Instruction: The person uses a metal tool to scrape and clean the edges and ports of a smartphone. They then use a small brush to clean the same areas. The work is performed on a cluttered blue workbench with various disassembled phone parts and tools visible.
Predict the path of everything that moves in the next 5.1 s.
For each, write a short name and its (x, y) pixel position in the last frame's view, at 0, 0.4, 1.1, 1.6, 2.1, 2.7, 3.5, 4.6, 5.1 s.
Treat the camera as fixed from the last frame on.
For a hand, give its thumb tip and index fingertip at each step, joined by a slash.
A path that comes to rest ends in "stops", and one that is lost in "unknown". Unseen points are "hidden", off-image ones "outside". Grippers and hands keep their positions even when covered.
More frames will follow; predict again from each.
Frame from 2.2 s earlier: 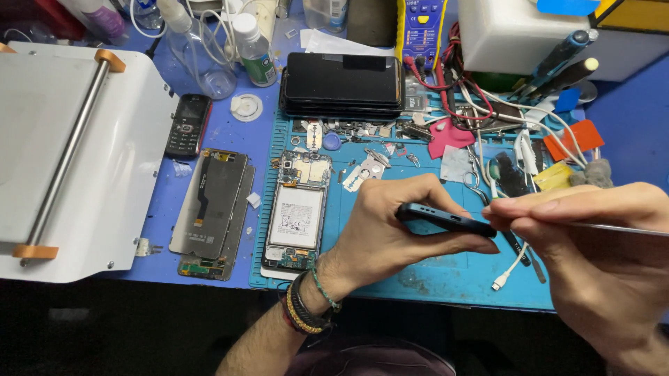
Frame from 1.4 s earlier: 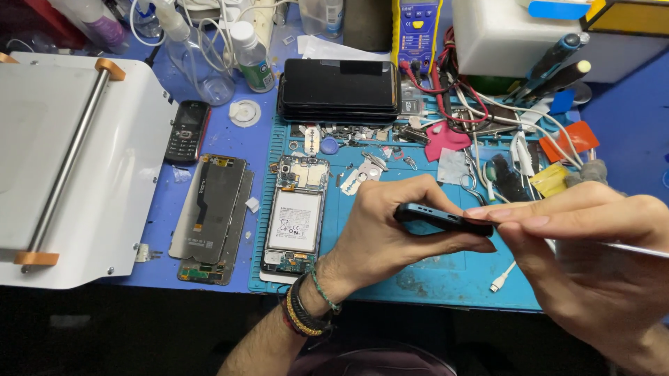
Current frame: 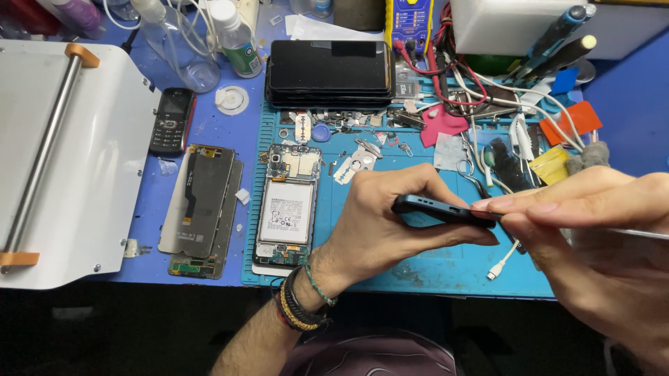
dark blue smartphone: (444, 211) (450, 217) (447, 219) (443, 218) (443, 214) (412, 195) (429, 202) (432, 198) (431, 197)
thin metal scraping tool: (596, 228) (608, 229) (607, 234) (594, 232) (590, 207) (620, 207) (584, 240) (586, 241) (580, 240)
left hand: (478, 237)/(460, 217) (482, 240)/(466, 223) (479, 242)/(461, 225) (476, 241)/(460, 223) (478, 240)/(474, 208) (490, 251)/(399, 152) (474, 211)/(405, 170) (472, 211)/(417, 163) (473, 211)/(418, 163)
right hand: (517, 226)/(546, 199) (502, 232)/(540, 205) (497, 233)/(536, 213) (492, 233)/(539, 216) (510, 217)/(555, 200) (551, 200)/(593, 182) (486, 220)/(521, 211) (473, 218)/(505, 204) (484, 213)/(519, 200)

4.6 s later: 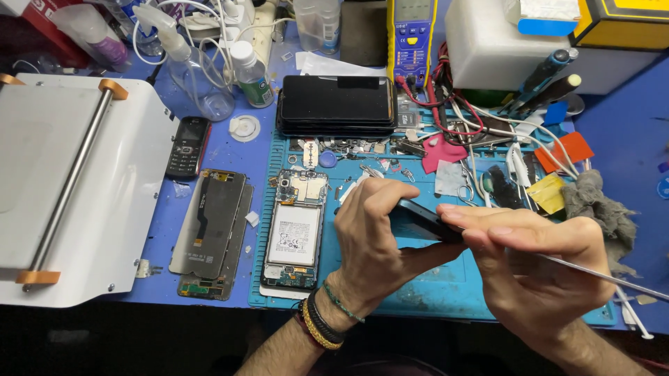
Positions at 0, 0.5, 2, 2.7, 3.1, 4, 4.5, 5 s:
thin metal scraping tool: (567, 263) (561, 262) (554, 254) (558, 253) (551, 254) (572, 229) (503, 270) (575, 250)
left hand: (464, 234)/(412, 189) (466, 234)/(413, 190) (466, 233)/(411, 189) (468, 237)/(411, 187) (466, 235)/(409, 186) (468, 241)/(397, 189) (464, 242)/(397, 189) (472, 251)/(406, 194)
right hand: (465, 241)/(493, 228) (475, 236)/(505, 224) (468, 239)/(511, 225) (478, 231)/(513, 222) (472, 232)/(504, 220) (513, 192)/(508, 198) (458, 292)/(456, 284) (517, 238)/(547, 231)

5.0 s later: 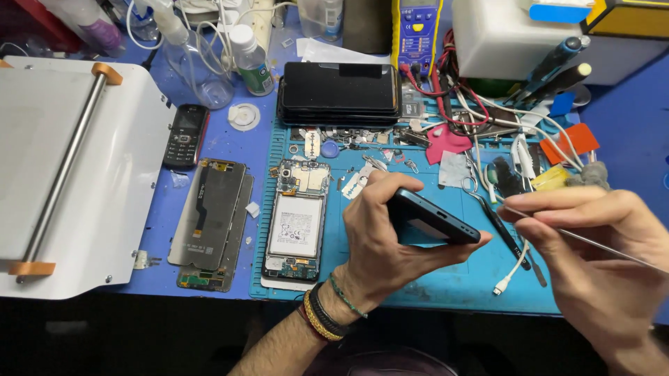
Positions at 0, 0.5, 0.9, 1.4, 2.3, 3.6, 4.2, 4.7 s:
dark blue smartphone: (431, 218) (441, 221) (443, 222) (446, 221) (454, 217) (442, 249) (438, 237) (437, 206)
thin metal scraping tool: (587, 240) (584, 242) (590, 268) (582, 249) (587, 189) (590, 175) (556, 144) (605, 167)
left hand: (481, 241)/(413, 182) (481, 239)/(424, 188) (480, 240)/(430, 189) (483, 241)/(427, 189) (482, 260)/(475, 159) (437, 273)/(494, 256) (427, 259)/(493, 221) (481, 254)/(469, 140)
right hand: (526, 227)/(558, 220) (491, 234)/(519, 215) (490, 244)/(509, 227) (492, 228)/(518, 227) (501, 205)/(534, 185) (499, 219)/(533, 199) (501, 196)/(511, 181) (570, 174)/(597, 153)

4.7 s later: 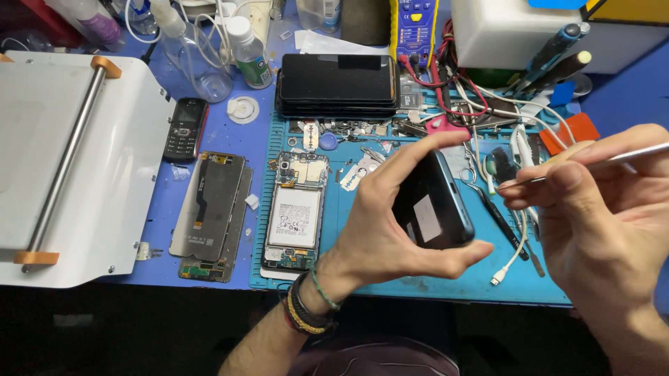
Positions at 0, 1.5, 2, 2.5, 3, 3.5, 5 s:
thin metal scraping tool: (601, 164) (553, 221) (559, 232) (559, 221) (562, 225) (565, 229) (562, 234)
left hand: (477, 251)/(464, 137) (470, 218)/(415, 176) (473, 219)/(414, 175) (470, 218)/(418, 177) (474, 222)/(415, 177) (472, 221)/(417, 177) (479, 227)/(418, 180)
right hand: (566, 171)/(593, 151) (468, 213)/(521, 202) (482, 212)/(511, 208) (472, 217)/(520, 200) (469, 209)/(526, 200) (484, 220)/(511, 199) (480, 205)/(488, 213)

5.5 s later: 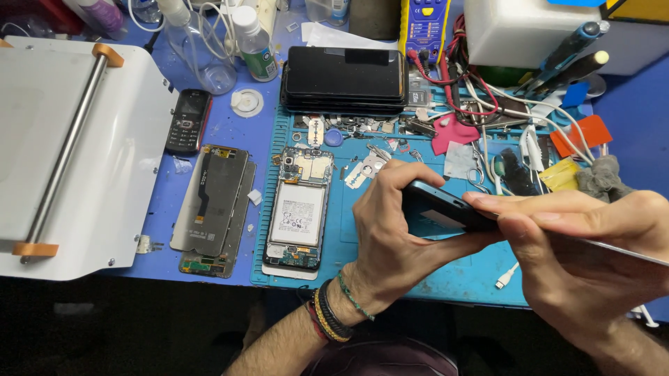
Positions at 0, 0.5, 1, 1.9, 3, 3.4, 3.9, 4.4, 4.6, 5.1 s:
dark blue smartphone: (445, 210) (453, 213) (462, 217) (416, 198) (454, 218) (462, 220) (468, 228) (461, 244) (456, 252) (453, 256)
thin metal scraping tool: (587, 241) (585, 226) (587, 219) (488, 298) (600, 239) (607, 251) (604, 227) (603, 186) (600, 184) (591, 194)
left hand: (491, 231)/(434, 180) (499, 235)/(441, 176) (510, 245)/(453, 176) (473, 220)/(414, 156) (495, 251)/(459, 177) (498, 243)/(464, 182) (509, 260)/(478, 177) (487, 293)/(507, 216) (476, 293)/(513, 238) (439, 277)/(522, 249)
right hand: (505, 208)/(502, 212) (498, 205)/(505, 212) (526, 196)/(534, 202) (469, 260)/(455, 242) (529, 224)/(549, 216) (507, 239)/(516, 224) (527, 224)/(557, 208) (522, 220)/(566, 190) (518, 221)/(561, 192) (509, 229)/(552, 203)

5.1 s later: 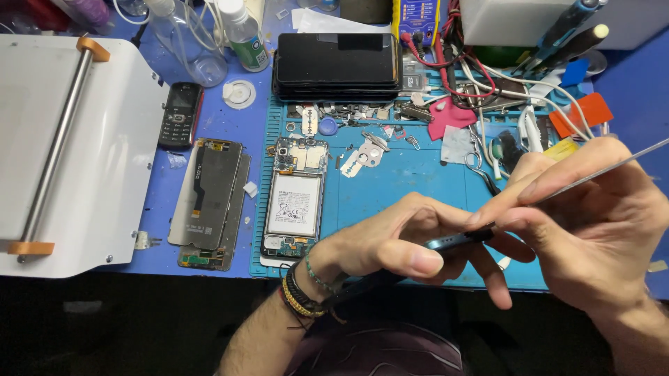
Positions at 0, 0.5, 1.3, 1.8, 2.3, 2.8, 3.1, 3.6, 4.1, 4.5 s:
dark blue smartphone: (444, 247) (440, 244) (437, 246) (435, 247) (437, 249) (431, 245) (430, 245) (426, 241) (406, 200) (406, 195)
thin metal scraping tool: (585, 179) (577, 183) (564, 175) (573, 206) (569, 201) (560, 183) (556, 180) (559, 179) (567, 229) (484, 335)
left hand: (428, 269)/(516, 238) (409, 259)/(486, 249) (398, 260)/(480, 252) (399, 264)/(507, 245) (405, 268)/(478, 262) (400, 266)/(464, 253) (400, 267)/(463, 247) (397, 269)/(477, 226) (463, 246)/(424, 132) (459, 224)/(398, 153)
right hand: (502, 218)/(546, 188) (508, 219)/(538, 196) (518, 204)/(525, 191) (518, 230)/(553, 200) (493, 229)/(538, 203) (495, 215)/(522, 196) (497, 212)/(517, 197) (519, 205)/(527, 187) (490, 187)/(503, 195) (445, 291)/(447, 284)

